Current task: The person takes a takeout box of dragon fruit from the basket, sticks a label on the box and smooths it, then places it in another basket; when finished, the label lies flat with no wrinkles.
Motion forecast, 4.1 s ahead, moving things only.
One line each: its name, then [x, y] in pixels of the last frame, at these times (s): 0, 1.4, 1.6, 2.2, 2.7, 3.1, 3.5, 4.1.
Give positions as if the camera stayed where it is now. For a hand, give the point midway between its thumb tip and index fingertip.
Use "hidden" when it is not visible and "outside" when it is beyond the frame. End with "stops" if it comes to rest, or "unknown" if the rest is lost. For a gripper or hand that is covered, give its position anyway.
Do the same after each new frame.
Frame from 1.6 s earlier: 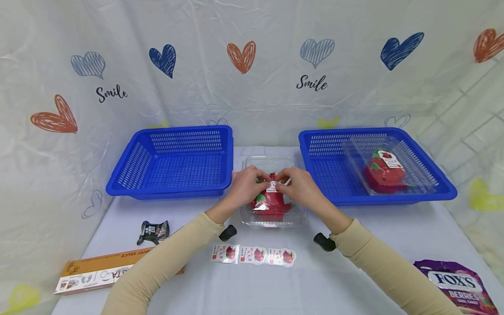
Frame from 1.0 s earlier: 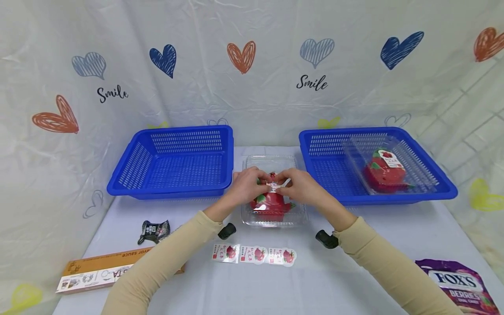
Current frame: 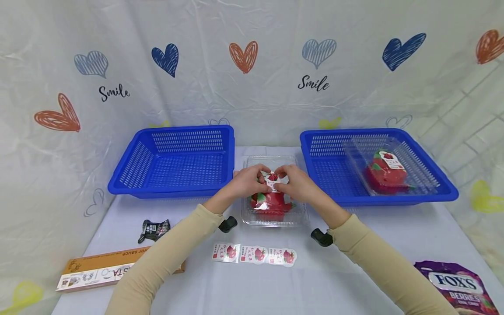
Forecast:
left hand: [278, 182] [277, 184] [275, 183] [276, 186] [275, 192] [272, 192] stops
right hand: [281, 181] [286, 185] [289, 186] [293, 191] [301, 200] [297, 198] [297, 195] [293, 188]

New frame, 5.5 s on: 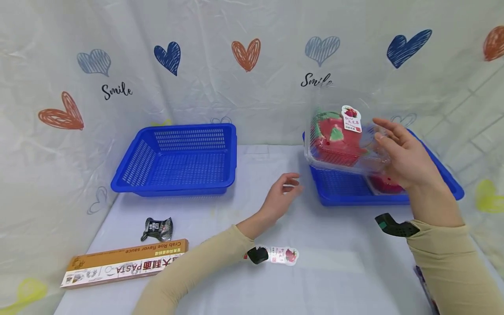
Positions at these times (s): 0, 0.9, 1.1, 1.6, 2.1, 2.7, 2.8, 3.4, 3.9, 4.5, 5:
clear takeout box of dragon fruit: [345, 134] [354, 146] [351, 150] [345, 160] stops
dragon fruit label sticker: [351, 119] [356, 133] [355, 137] [346, 146] [348, 148] [347, 152] stops
left hand: [309, 180] [331, 186] stops
right hand: [382, 126] [386, 136] [385, 139] [376, 145] [376, 148] [375, 154] [375, 156] stops

